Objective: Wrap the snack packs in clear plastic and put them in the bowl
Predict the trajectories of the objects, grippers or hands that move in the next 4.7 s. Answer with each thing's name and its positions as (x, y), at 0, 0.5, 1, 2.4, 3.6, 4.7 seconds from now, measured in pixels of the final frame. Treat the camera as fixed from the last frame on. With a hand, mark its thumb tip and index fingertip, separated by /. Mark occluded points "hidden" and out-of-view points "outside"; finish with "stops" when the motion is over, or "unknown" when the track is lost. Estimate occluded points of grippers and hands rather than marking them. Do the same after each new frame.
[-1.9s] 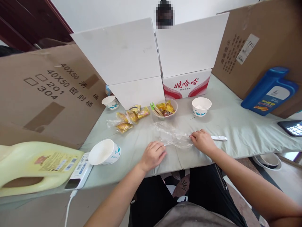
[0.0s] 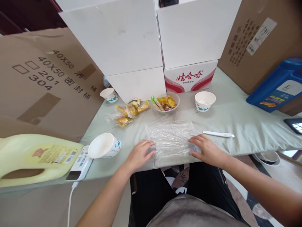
clear plastic sheet: (172, 143) (172, 144) (169, 145) (166, 143) (169, 145) (186, 164)
left hand: (154, 151)/(155, 145) (151, 162)/(150, 166) (147, 150)/(146, 144) (151, 150)/(148, 137) (147, 141)/(146, 136) (178, 163)/(186, 162)
right hand: (190, 152)/(188, 141) (190, 158)/(188, 145) (192, 146)/(192, 140) (181, 152)/(180, 134) (190, 138)/(192, 131) (204, 188)/(195, 188)

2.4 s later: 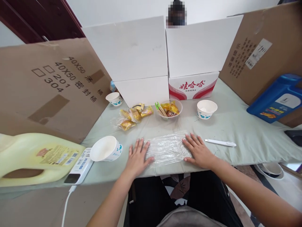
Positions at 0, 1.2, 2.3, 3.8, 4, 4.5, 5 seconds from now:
clear plastic sheet: (168, 149) (171, 151) (189, 171) (184, 153) (185, 156) (181, 150) (182, 149)
left hand: (153, 156)/(150, 142) (149, 145)/(148, 141) (180, 170)/(188, 169) (176, 149)/(178, 145) (178, 150)/(179, 145) (176, 150)/(178, 143) (182, 154)/(182, 155)
right hand: (183, 159)/(182, 140) (193, 144)/(194, 138) (207, 197)/(197, 197) (191, 177)/(181, 165) (193, 173)/(186, 169) (181, 145)/(181, 145) (184, 142)/(184, 142)

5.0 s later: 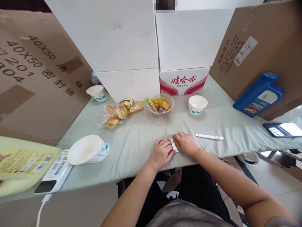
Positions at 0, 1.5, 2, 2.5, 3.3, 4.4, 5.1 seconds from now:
yellow snack pack: (123, 111) (123, 111) (120, 110) (147, 120) (168, 143) (165, 145) (166, 144)
clear plastic sheet: (122, 109) (122, 109) (119, 110) (146, 119) (167, 144) (162, 147) (161, 156)
white utility knife: (209, 137) (209, 137) (205, 136) (206, 137) (195, 133) stops
left hand: (174, 150)/(174, 151) (170, 154)/(172, 152) (132, 118)/(123, 116) (141, 130)/(144, 128) (164, 155)/(164, 146) (161, 150)/(163, 149) (161, 148)/(164, 139)
right hand: (175, 138)/(175, 138) (190, 105)/(191, 103) (205, 139)/(205, 135) (206, 139)/(205, 136) (200, 135)/(198, 135) (176, 148)/(173, 143) (172, 147)/(169, 135)

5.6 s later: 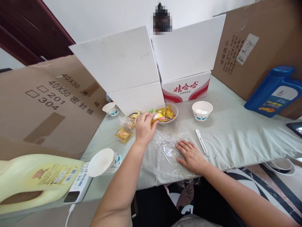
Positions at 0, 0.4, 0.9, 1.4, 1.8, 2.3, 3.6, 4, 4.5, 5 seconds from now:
yellow snack pack: (158, 117) (168, 113) (162, 115) stops
clear plastic sheet: (169, 154) (166, 157) (167, 158) (172, 158) (172, 160) (167, 153) (169, 159) (171, 165) (171, 158) (173, 159)
left hand: (156, 120)/(155, 114) (165, 117)/(167, 109) (155, 150)/(155, 145) (150, 192)/(153, 179) (141, 189)/(144, 188) (142, 155)/(138, 149) (149, 184)/(151, 176) (144, 179)/(147, 178) (147, 156)/(146, 152) (169, 170)/(165, 156)
right hand: (177, 159)/(176, 146) (178, 159)/(176, 146) (178, 159)/(176, 146) (202, 178)/(195, 161) (204, 177)/(196, 174) (190, 148)/(189, 139) (195, 177)/(190, 163) (201, 169)/(195, 167) (192, 151)/(192, 145) (190, 177)/(188, 157)

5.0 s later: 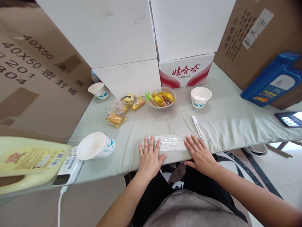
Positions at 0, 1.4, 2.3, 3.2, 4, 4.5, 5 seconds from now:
clear plastic sheet: (169, 143) (171, 138) (177, 147) (172, 140) (167, 140) (197, 95) hidden
left hand: (165, 153)/(161, 141) (158, 134)/(161, 125) (171, 139)/(170, 133) (165, 137)/(170, 128) (170, 145)/(168, 141) (167, 143)/(166, 140) (166, 140)/(167, 139)
right hand: (184, 159)/(183, 142) (169, 129)/(164, 127) (186, 167)/(178, 162) (170, 138)/(169, 136) (173, 143)/(170, 142) (200, 95)/(195, 95) unknown

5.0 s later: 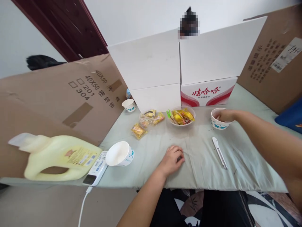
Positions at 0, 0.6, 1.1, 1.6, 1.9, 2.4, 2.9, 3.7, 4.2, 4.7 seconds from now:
yellow snack pack: (145, 122) (145, 122) (144, 121) (150, 122) (170, 137) (190, 160) (190, 163) (192, 164) (180, 163) (180, 162)
clear plastic sheet: (144, 121) (144, 121) (144, 120) (149, 120) (168, 136) (188, 158) (188, 162) (192, 163) (185, 163) (182, 168)
white utility knife: (219, 153) (219, 153) (219, 153) (219, 153) (219, 153) (216, 157) (191, 155) (238, 157) stops
left hand: (183, 160)/(184, 159) (152, 127)/(144, 109) (146, 119)/(143, 118) (146, 119)/(146, 116) (162, 135)/(164, 134) (179, 153)/(181, 150) (185, 167)/(187, 164) (185, 166)/(181, 158) (159, 148)/(157, 147) (171, 153)/(171, 147)

